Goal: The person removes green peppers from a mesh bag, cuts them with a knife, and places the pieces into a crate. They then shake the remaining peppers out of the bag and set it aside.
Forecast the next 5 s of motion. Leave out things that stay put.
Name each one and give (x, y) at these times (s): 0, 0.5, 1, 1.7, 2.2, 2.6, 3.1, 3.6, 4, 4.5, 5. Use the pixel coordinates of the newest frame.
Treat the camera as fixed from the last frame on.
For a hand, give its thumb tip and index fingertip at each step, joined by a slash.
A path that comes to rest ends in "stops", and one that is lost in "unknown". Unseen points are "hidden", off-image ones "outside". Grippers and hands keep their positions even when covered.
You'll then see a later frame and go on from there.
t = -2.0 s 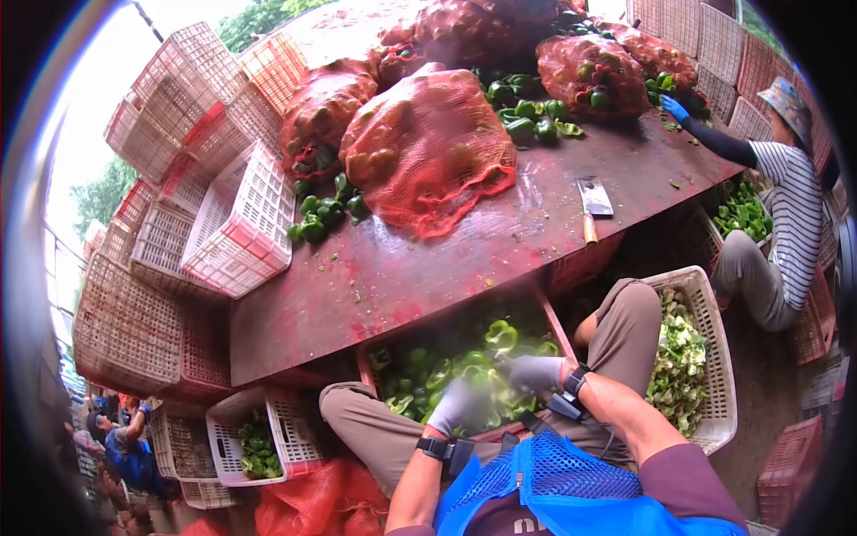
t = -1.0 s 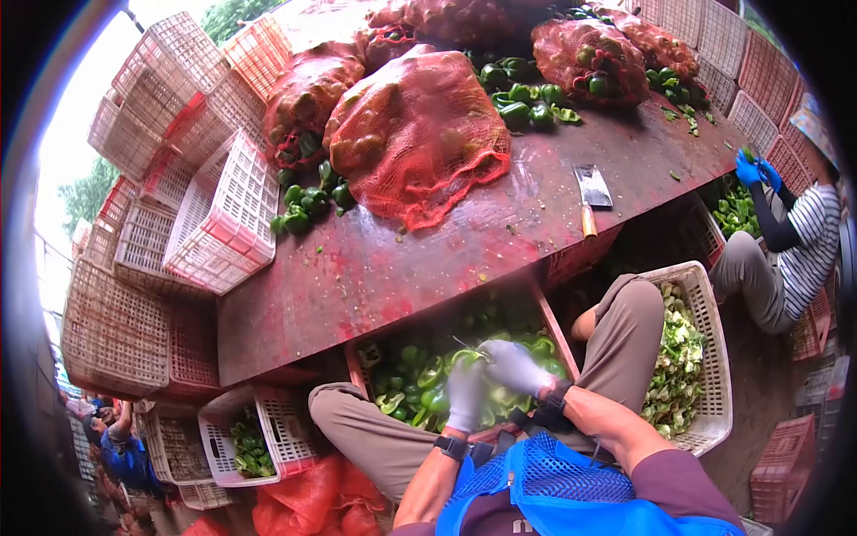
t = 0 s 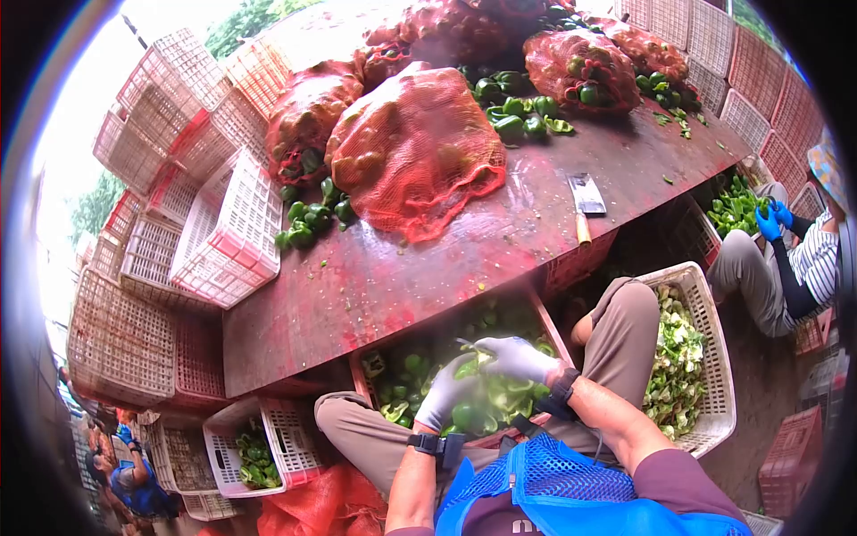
small curved knife: (471, 344) (472, 354) (488, 316) (517, 251) (540, 193) (545, 209) (535, 213) (491, 265) hidden hidden hidden
green bell pepper: (471, 364) (477, 369) (494, 344) hidden hidden hidden hidden hidden hidden hidden hidden
green bell pepper: hidden hidden hidden hidden hidden hidden (473, 169) (469, 247) (471, 288) (465, 315) (468, 362)
left hand: (477, 379)/(475, 357) (483, 383)/(483, 365) (490, 374)/(494, 363) (539, 363)/(542, 335) (516, 267)/(512, 261) (487, 175)/(472, 156) (481, 167)/(469, 165) (465, 254)/(469, 238) (480, 295)/(456, 278) (468, 314)/(450, 300) (460, 360)/(455, 343)
right hand: (483, 369)/(480, 351) (492, 377)/(488, 358) (487, 345)/(495, 333) (686, 326)/(692, 309) (527, 214)/(519, 211) (530, 218)/(523, 218) (528, 224)/(525, 216) (504, 264)/(499, 224) (491, 307)/(493, 257) (482, 324)/(486, 292) (488, 378)/(491, 381)

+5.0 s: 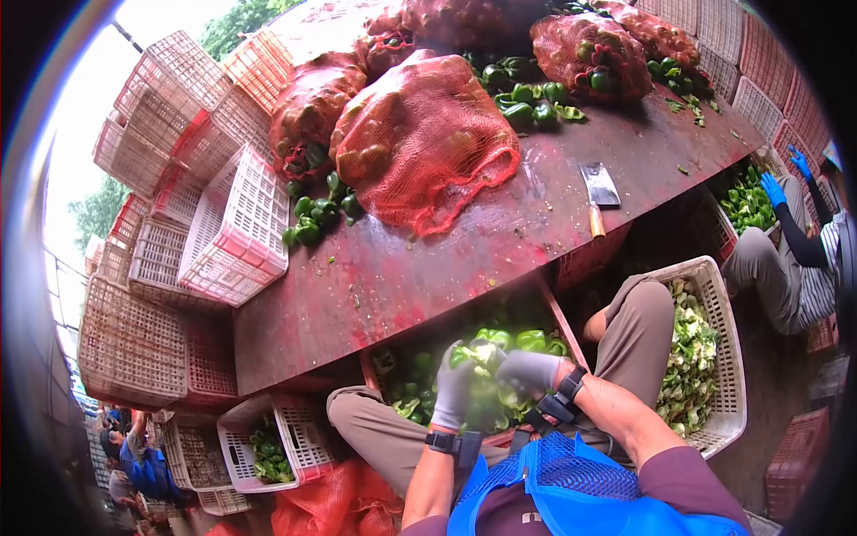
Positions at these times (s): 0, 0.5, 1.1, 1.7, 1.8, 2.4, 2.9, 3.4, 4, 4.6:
small curved knife: hidden hidden hidden (460, 332) (474, 322) (572, 277) (600, 240) (622, 206) (575, 206) (566, 218)
green bell pepper: (478, 362) (468, 369) (464, 367) (464, 351) (465, 347) (553, 302) hidden hidden hidden hidden
left hand: (471, 360)/(466, 342) (431, 345)/(440, 334) (451, 358)/(471, 354) (455, 350)/(465, 343) (454, 347)/(461, 340) (447, 335)/(438, 327) (508, 362)/(496, 338) (518, 297)/(511, 288) (498, 152)/(491, 140) (504, 152)/(496, 150)
right hand: (499, 379)/(502, 381) (493, 390)/(499, 392) (482, 378)/(465, 361) (468, 351)/(468, 346) (472, 343)/(470, 345) (563, 302)/(560, 287) (693, 314)/(698, 309) (608, 229)/(596, 219) (560, 207)/(549, 211) (551, 217)/(541, 220)

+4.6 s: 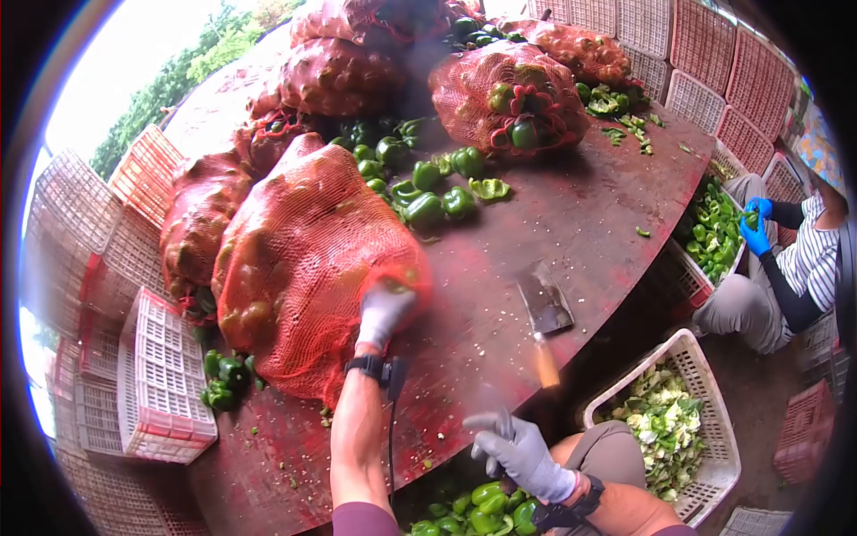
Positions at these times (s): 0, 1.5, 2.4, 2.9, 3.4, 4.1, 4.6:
small curved knife: (502, 422) hidden hidden hidden (445, 532) hidden hidden
green bell pepper: (394, 284) outside outside outside outside outside outside
left hand: (409, 290)/(399, 283) outside outside/(425, 524) outside outside outside outside
right hand: (480, 436)/(468, 425) outside (466, 534)/(443, 517) outside/(441, 522) outside/(461, 531) outside outside

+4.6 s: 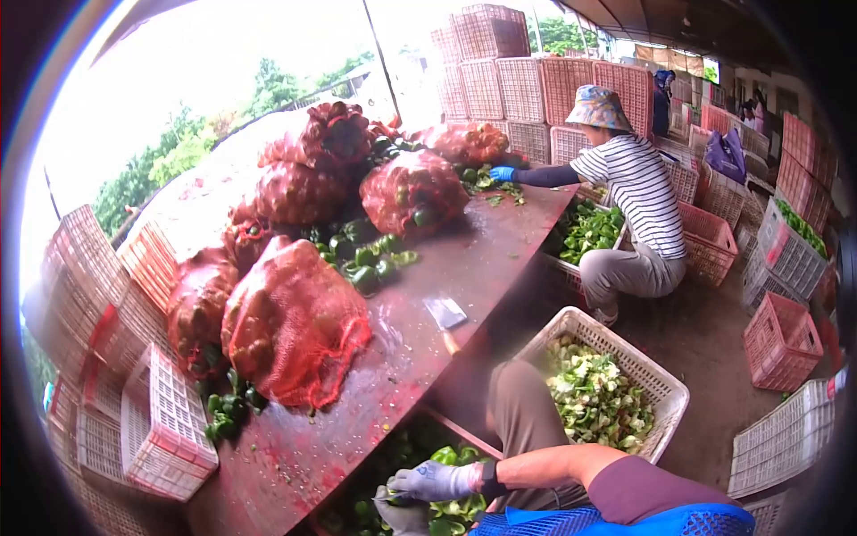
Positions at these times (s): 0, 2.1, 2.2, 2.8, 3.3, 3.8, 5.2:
small curved knife: hidden (429, 321) (436, 339) (430, 296) (425, 290) (421, 319) (373, 380)
light green bell pepper: hidden hidden hidden (328, 305) (328, 305) (328, 305) (330, 381)
left hand: (380, 488)/(395, 481) (396, 444)/(388, 437) (381, 435)/(374, 428) (405, 334)/(399, 315) (410, 339)/(408, 331) (353, 338)/(355, 338) (306, 399)/(330, 392)
right hand: (408, 494)/(395, 489) (417, 336)/(415, 341) (417, 348)/(417, 355) (416, 313)/(426, 302) (419, 318)/(432, 300) (404, 334)/(410, 323) (386, 391)/(377, 366)

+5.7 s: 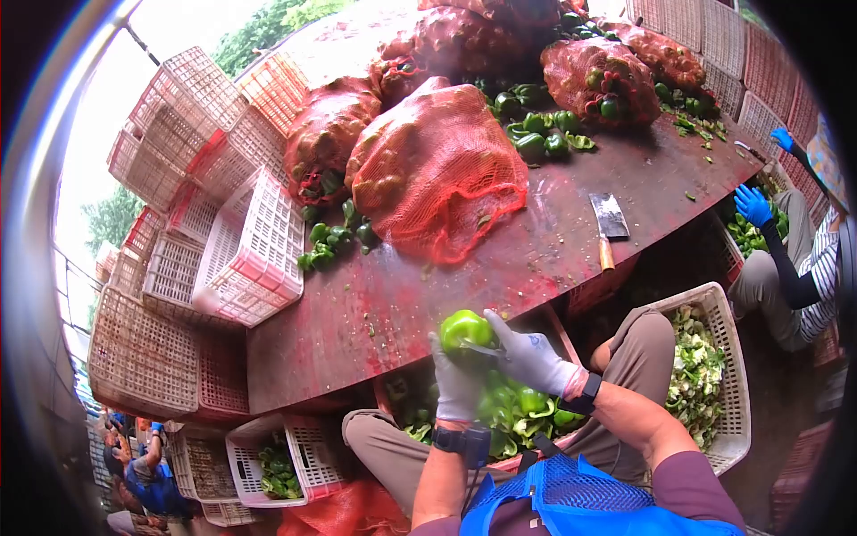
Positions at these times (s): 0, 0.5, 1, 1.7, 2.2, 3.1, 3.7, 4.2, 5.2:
small curved knife: (483, 350) (495, 363) hidden hidden hidden hidden (511, 383) hidden hidden
light green bell pepper: (466, 336) (485, 359) (486, 368) (479, 381) (489, 394) (489, 431) (464, 414) (459, 411) (451, 388)
left hand: (431, 335)/(472, 322) (476, 360)/(471, 339) (469, 369)/(479, 354) (464, 383)/(481, 371) (480, 407)/(478, 403) (476, 424)/(483, 415) (455, 415)/(469, 399) (452, 397)/(477, 384) (444, 377)/(440, 365)
right hand: (498, 354)/(492, 310) (499, 368)/(501, 323) (496, 375)/(503, 331) (497, 383)/(490, 357) (501, 420)/(498, 416) (504, 434)/(508, 433) (507, 403)/(509, 406) (483, 414)/(471, 393) (513, 328)/(505, 330)

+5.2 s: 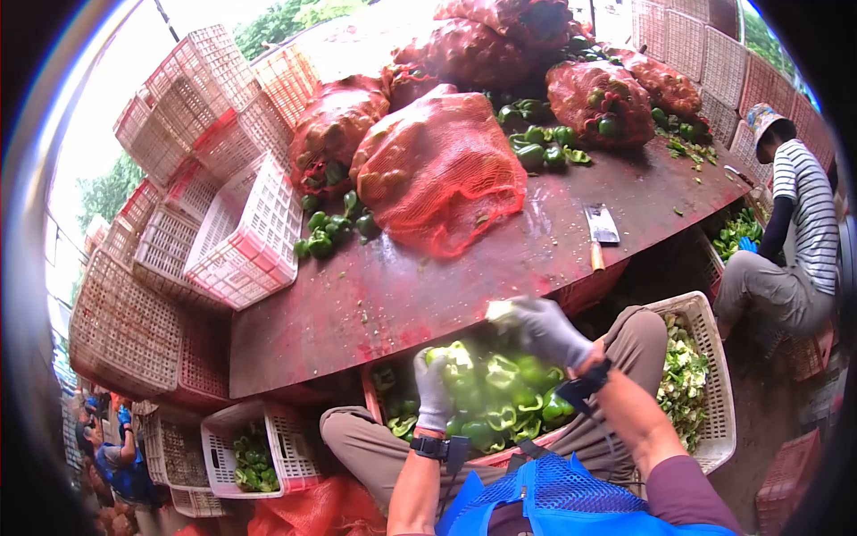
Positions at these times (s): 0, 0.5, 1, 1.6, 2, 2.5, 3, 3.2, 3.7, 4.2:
small curved knife: hidden hidden (662, 255) (553, 250) (558, 258) (550, 264) (589, 244) (511, 296) hidden hidden
dark green bell pepper: hidden hidden hidden hidden hidden (491, 181) (477, 249) (478, 284) (510, 315) (508, 319)
open red mesh bag of peppers: (438, 170) (438, 170) (438, 170) (438, 170) (436, 168) (442, 166) stops
left hand: (440, 359)/(436, 349) (432, 379)/(410, 371) (449, 358)/(439, 352) (501, 178)/(487, 175) (494, 178)/(487, 173) (501, 188)/(494, 186) (452, 239)/(474, 237) (449, 278)/(476, 272) (481, 312)/(512, 299) (482, 310)/(507, 300)
right hand: (514, 308)/(504, 312) (688, 319)/(689, 312) (652, 278)/(648, 271) (543, 254)/(539, 250) (548, 259)/(544, 249) (544, 267)/(542, 256) (567, 249)/(566, 242) (528, 299)/(535, 261) (523, 347)/(535, 292) (521, 324)/(527, 280)

